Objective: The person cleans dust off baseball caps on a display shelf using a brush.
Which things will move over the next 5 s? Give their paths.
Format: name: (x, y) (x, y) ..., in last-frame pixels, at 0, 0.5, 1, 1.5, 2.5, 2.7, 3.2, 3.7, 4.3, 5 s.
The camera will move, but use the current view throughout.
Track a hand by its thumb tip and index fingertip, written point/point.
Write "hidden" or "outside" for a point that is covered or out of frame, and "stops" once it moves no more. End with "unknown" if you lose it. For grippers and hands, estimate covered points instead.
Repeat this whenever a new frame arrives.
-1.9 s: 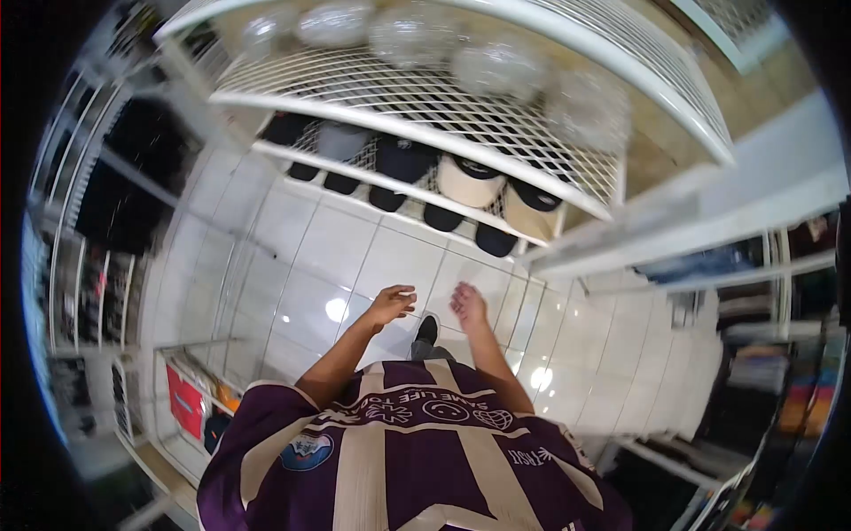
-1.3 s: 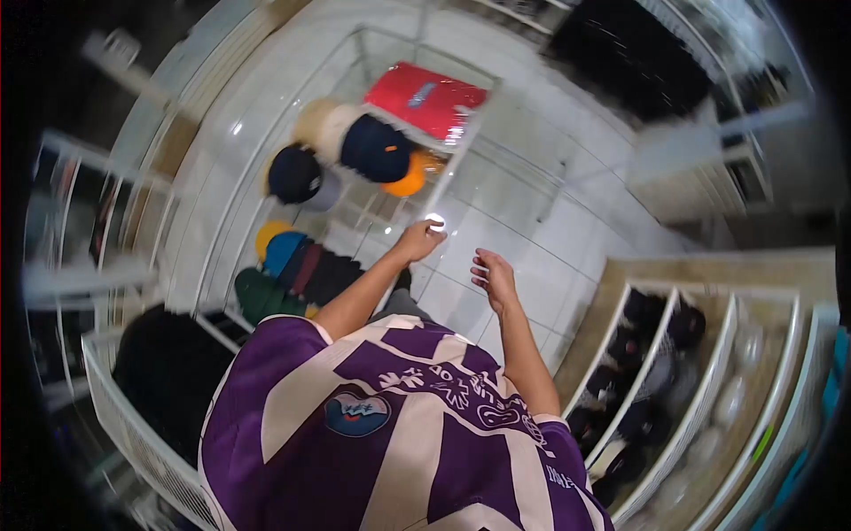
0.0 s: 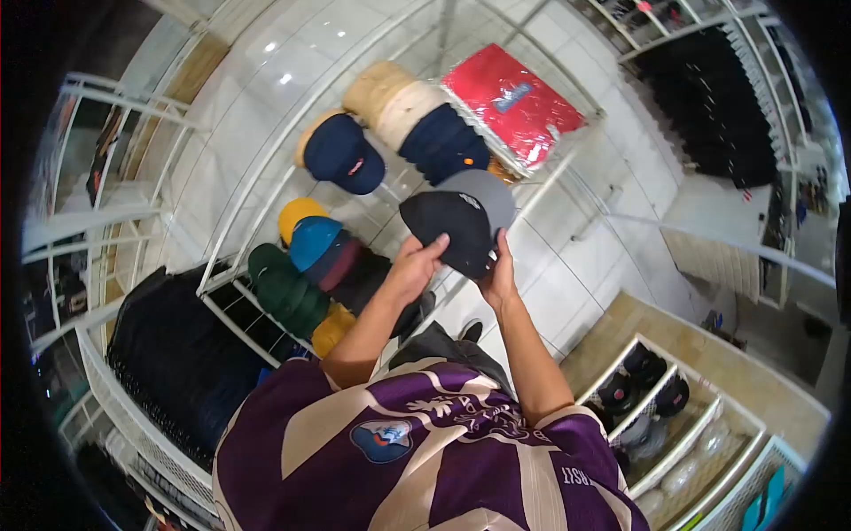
black baseball cap with gray brim: (459, 222) (637, 399) (650, 518) (648, 526) (648, 487) (656, 478) (661, 461) (664, 452) stops
green cleaning brush: (693, 523) (693, 523) (693, 523) (696, 515) (662, 451) (653, 442) (664, 421) (666, 408) stops
left hand: (446, 237)/(452, 222) (611, 346)/(606, 345) (663, 474)/(653, 477) (663, 486)/(654, 488) (657, 429)/(633, 439) (662, 419)/(640, 432) (653, 403)/(637, 416) (650, 394)/(637, 407) (656, 387)/(643, 400) (654, 388)/(642, 400)
right hand: (503, 230)/(480, 235) (646, 375)/(634, 356) (652, 504)/(651, 502) (696, 514)/(698, 517) (654, 448)/(676, 446) (640, 440)/(669, 437) (657, 419)/(682, 415) (657, 403)/(678, 402) (654, 403)/(675, 402) (659, 409)/(678, 410)

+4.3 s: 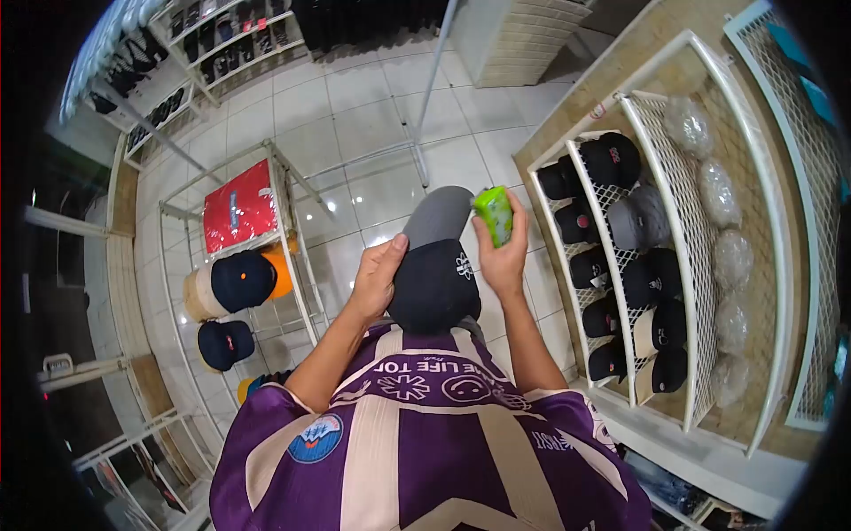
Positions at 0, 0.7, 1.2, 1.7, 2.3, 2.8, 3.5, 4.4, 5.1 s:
black baseball cap with gray brim: (436, 263) (448, 267) (439, 271) (439, 263) (433, 285) (432, 288) (418, 287) (411, 273) (396, 272)
green cleaning brush: (493, 215) (490, 217) (485, 219) (497, 225) (454, 229) (467, 210) (437, 253) (455, 213) (435, 213)
left hand: (399, 236)/(421, 255) (404, 236)/(427, 255) (403, 243)/(426, 264) (387, 237)/(418, 241) (400, 242)/(409, 231) (400, 247)/(409, 235) (386, 245)/(394, 235) (362, 238)/(375, 218) (346, 232)/(362, 214)
right hand: (465, 231)/(493, 194) (473, 228)/(502, 194) (470, 231)/(496, 194) (491, 223)/(497, 193) (448, 246)/(455, 198) (451, 226)/(469, 181) (433, 273)/(431, 221) (438, 233)/(456, 187) (418, 234)/(432, 183)

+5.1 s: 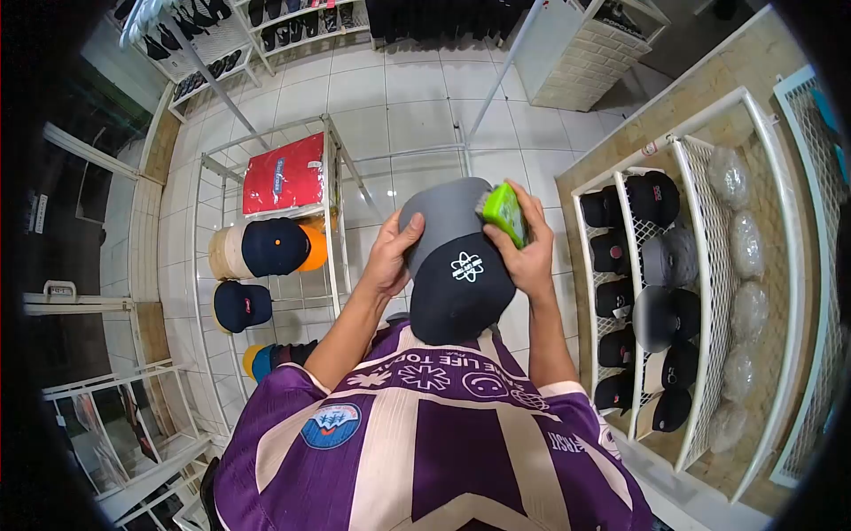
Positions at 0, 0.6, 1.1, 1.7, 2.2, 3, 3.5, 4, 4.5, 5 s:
black baseball cap with gray brim: (456, 262) (456, 262) (450, 247) (502, 208) (531, 237) (534, 247) (522, 211) (554, 239) (530, 197) (558, 215)
green cleaning brush: (503, 214) (481, 205) (508, 214) (572, 197) (579, 194) (576, 216) (555, 259) (585, 190) (561, 223) (618, 212)
left hand: (417, 213)/(432, 201) (418, 215)/(425, 203) (412, 203)/(417, 191) (458, 217)/(444, 206) (505, 247)/(515, 226) (515, 272)/(515, 235) (488, 232)/(491, 217) (535, 229)/(538, 225) (506, 208)/(508, 199) (514, 213)/(533, 198)
right hand: (486, 229)/(507, 184) (467, 227)/(477, 176) (499, 227)/(509, 191) (577, 193)/(564, 166) (577, 219)/(566, 168) (573, 224)/(581, 181) (553, 279)/(551, 245) (575, 207)/(590, 163) (549, 244)/(563, 200) (632, 212)/(610, 183)

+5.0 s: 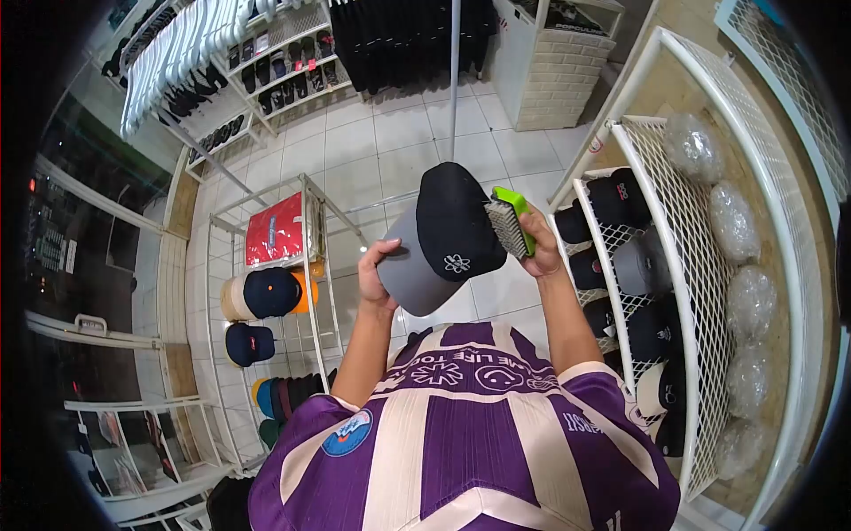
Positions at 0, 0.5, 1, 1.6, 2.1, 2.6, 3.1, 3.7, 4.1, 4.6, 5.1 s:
black baseball cap with gray brim: (443, 236) (438, 269) (448, 280) (425, 286) (398, 282) (411, 284) (410, 261) (409, 287) (405, 286) (407, 272) (410, 292)
green cleaning brush: (509, 220) (486, 222) (454, 226) (409, 243) (411, 230) (420, 228) (455, 237) (427, 225) (411, 239) (448, 239) (414, 242)
left hand: (389, 242)/(417, 225) (409, 277)/(413, 260) (442, 283)/(443, 264) (425, 294)/(422, 272) (400, 302)/(393, 272) (410, 297)/(410, 271) (409, 285)/(403, 256) (421, 296)/(420, 275) (414, 287)/(413, 270) (405, 299)/(406, 271) (421, 290)/(421, 274)
right hand: (521, 216)/(500, 192) (485, 247)/(459, 201) (444, 251)/(446, 200) (406, 262)/(401, 218) (402, 248)/(404, 205) (411, 244)/(417, 206) (449, 244)/(454, 213) (418, 239)/(422, 200) (405, 259)/(403, 213) (443, 242)/(439, 216) (407, 261)/(408, 217)

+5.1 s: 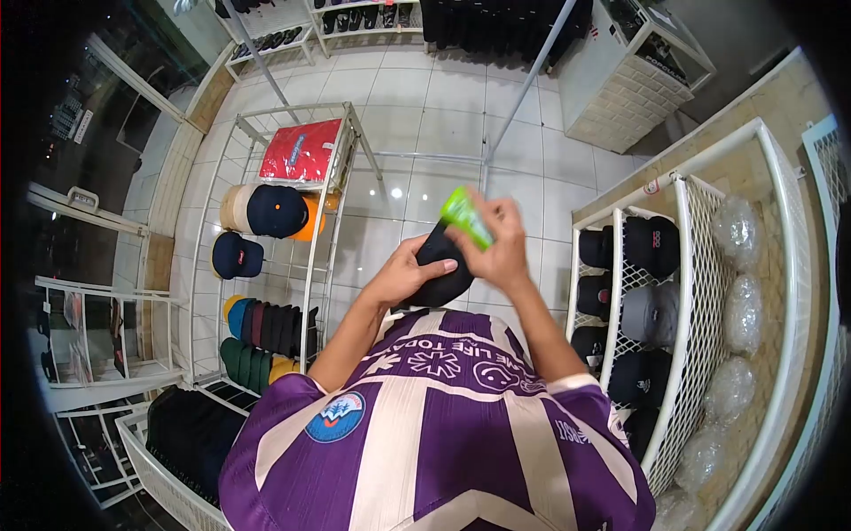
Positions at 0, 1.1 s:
black baseball cap with gray brim: (440, 265) (442, 229)
left hand: (453, 267)/(456, 250) (418, 207)/(439, 215)

